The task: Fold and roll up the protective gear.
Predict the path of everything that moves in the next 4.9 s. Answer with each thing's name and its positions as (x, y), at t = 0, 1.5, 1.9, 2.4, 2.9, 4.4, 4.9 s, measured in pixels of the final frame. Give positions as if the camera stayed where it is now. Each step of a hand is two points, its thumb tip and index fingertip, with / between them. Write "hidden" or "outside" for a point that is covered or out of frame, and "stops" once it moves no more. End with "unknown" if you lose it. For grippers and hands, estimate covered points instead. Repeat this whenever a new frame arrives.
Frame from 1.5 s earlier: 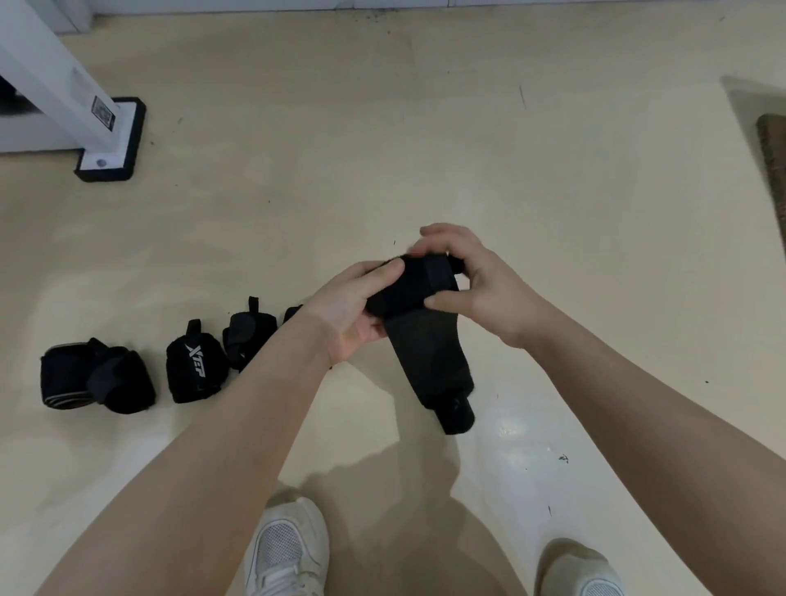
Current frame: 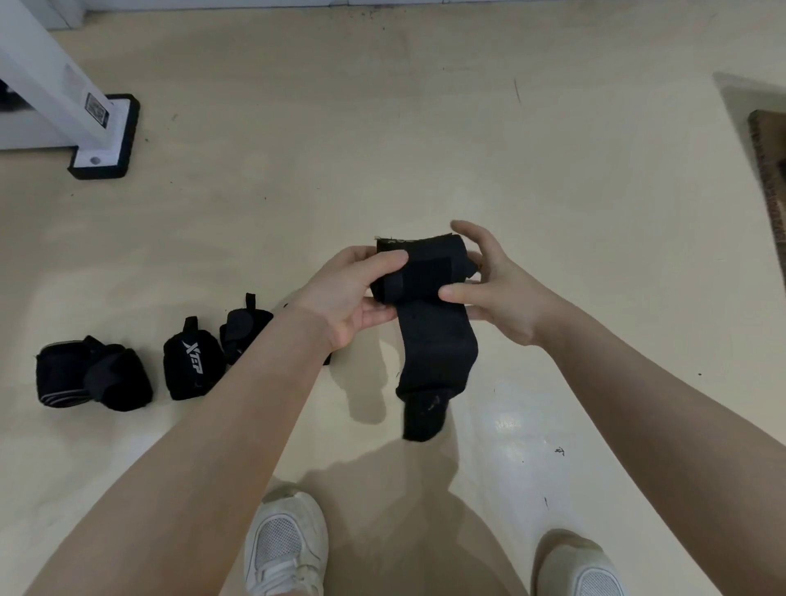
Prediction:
black wrist wrap with wide velcro tab: (422, 273) (407, 276) (418, 286) (417, 292) (387, 294) (408, 274) (418, 283)
left hand: (407, 260)/(398, 256) (412, 298)/(410, 247) (400, 303)/(416, 256) (409, 308)/(403, 270) (386, 304)/(366, 281) (370, 238)/(404, 258) (398, 272)/(408, 277)
right hand: (434, 293)/(441, 232) (441, 305)/(450, 283) (436, 263)/(430, 260) (440, 269)/(443, 273) (429, 280)/(431, 284) (421, 281)/(412, 252) (418, 302)/(418, 255)

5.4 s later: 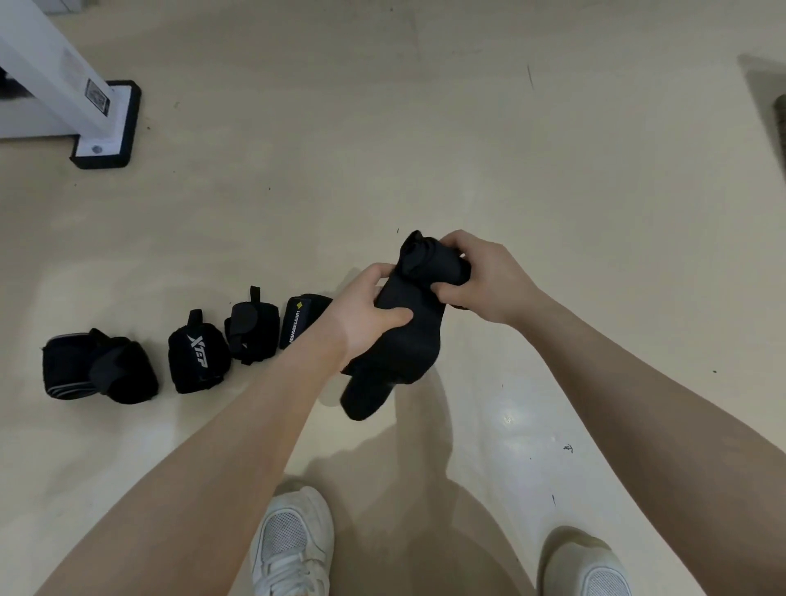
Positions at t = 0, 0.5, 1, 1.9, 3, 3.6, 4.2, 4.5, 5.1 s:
black wrist wrap with wide velcro tab: (425, 276) (473, 252) (446, 271) (419, 279) (422, 274) (415, 280) (400, 278) (396, 281) (404, 284)
left hand: (413, 309)/(410, 271) (415, 325)/(413, 284) (424, 333)/(427, 251) (402, 278)/(389, 255) (416, 272)/(442, 276) (416, 284)/(409, 263) (399, 271)/(395, 258) (396, 274)/(395, 262) (406, 272)/(406, 261)
right hand: (433, 287)/(431, 258) (486, 258)/(487, 233) (457, 264)/(464, 237) (434, 263)/(428, 251) (447, 288)/(439, 255) (427, 272)/(420, 277) (437, 286)/(423, 233) (413, 297)/(410, 291) (403, 280)/(404, 242)

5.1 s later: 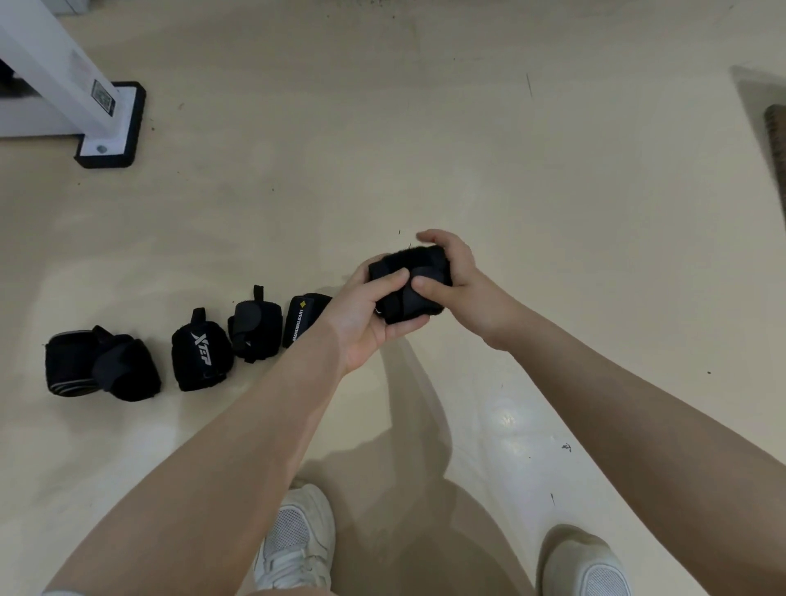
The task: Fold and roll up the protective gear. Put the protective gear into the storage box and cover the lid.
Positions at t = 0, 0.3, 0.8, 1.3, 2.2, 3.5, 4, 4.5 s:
black wrist wrap with grey stripes: (72, 362) (72, 362) (72, 362) (72, 362) (62, 354) outside hidden hidden
plain black wrist wrap: (128, 369) (128, 369) (128, 369) (128, 369) (108, 367) outside hidden hidden
black wrist wrap with wide velcro tab: (409, 283) (410, 300) (393, 325) (385, 322) (374, 317) stops
left hand: (410, 271)/(410, 260) (415, 291)/(411, 276) (397, 316)/(388, 304) (335, 346)/(336, 338) (68, 348)/(19, 344) (770, 212)/(721, 188) unknown
right hand: (407, 278)/(409, 241) (404, 290)/(409, 273) (387, 302)/(397, 303) (365, 326)/(398, 292) (102, 381)/(125, 323) outside unknown

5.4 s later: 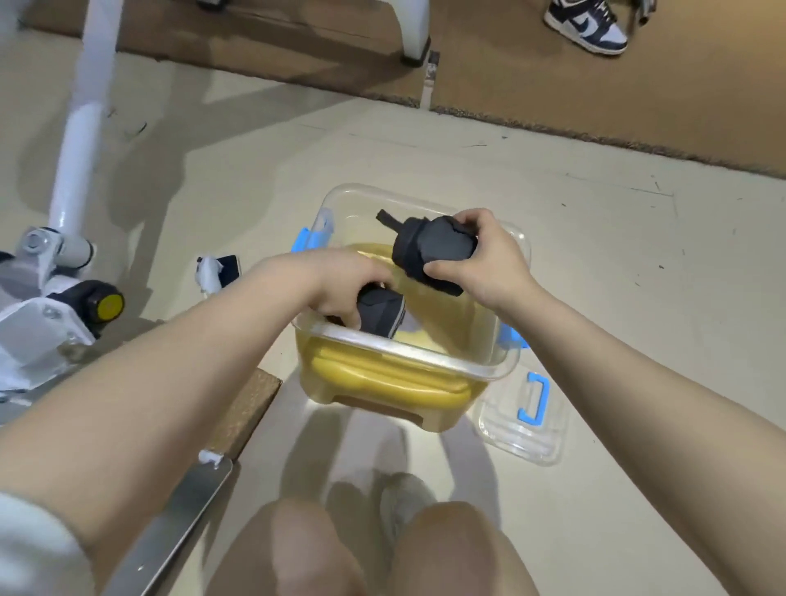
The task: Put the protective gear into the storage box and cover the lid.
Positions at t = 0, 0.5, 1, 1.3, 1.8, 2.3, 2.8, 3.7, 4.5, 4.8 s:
plain black wrist wrap: (435, 253) (354, 266) (373, 265) (377, 258) stops
left hand: (359, 326)/(396, 291) (310, 251)/(296, 229) (326, 249)/(322, 226) (334, 243)/(327, 217) (148, 465)/(162, 436) unknown
right hand: (424, 263)/(451, 220) (353, 278)/(359, 234) (363, 273)/(388, 267) (389, 283)/(393, 262) (236, 348)/(196, 337) unknown

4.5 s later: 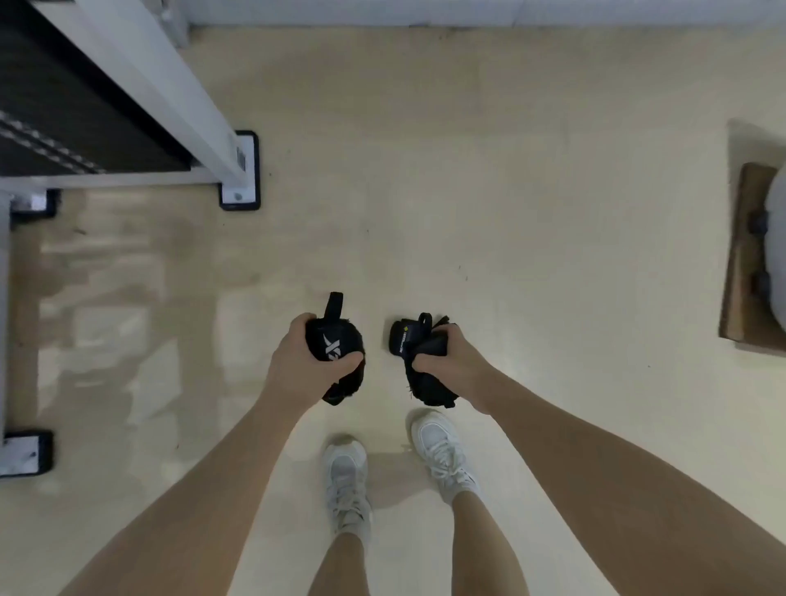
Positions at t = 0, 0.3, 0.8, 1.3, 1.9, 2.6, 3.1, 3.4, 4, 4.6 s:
black XTEP wrist wrap: (335, 356) (508, 422) outside outside outside outside outside stops
black wrist wrap with thumb loop: (431, 366) (701, 480) outside outside outside outside outside outside stops
left hand: (360, 354)/(328, 319) (569, 467)/(525, 356) outside outside outside outside outside outside outside outside
right hand: (414, 362)/(427, 338) (722, 520)/(751, 409) outside outside outside outside outside outside outside outside

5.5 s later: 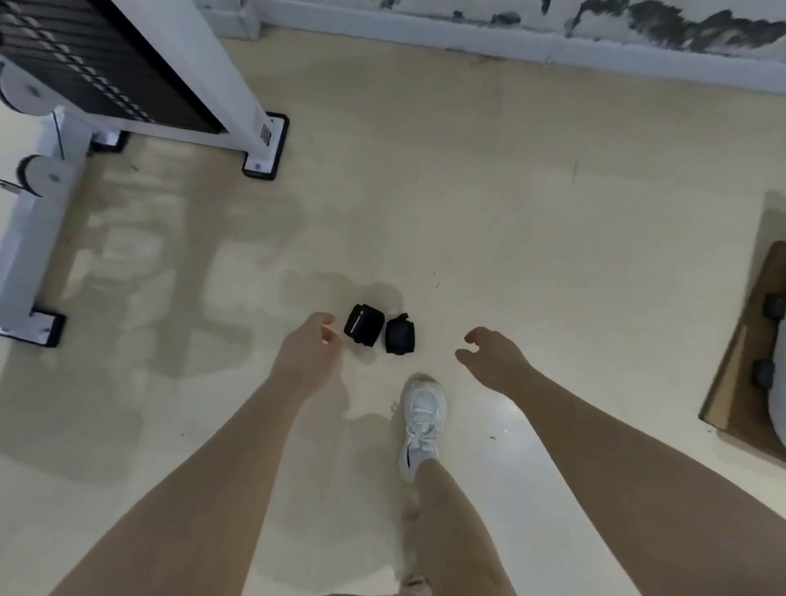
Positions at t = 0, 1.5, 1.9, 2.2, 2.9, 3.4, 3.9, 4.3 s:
black wrist wrap with yellow logo: (364, 324) (344, 188) outside hidden hidden outside outside outside
black wrist wrap with wide velcro tab: (400, 335) (459, 226) outside outside hidden outside outside outside
left hand: (333, 332)/(331, 311) (359, 196)/(344, 168) outside/(776, 153) unknown
right hand: (459, 348)/(466, 335) (435, 220)/(474, 193) outside outside unknown

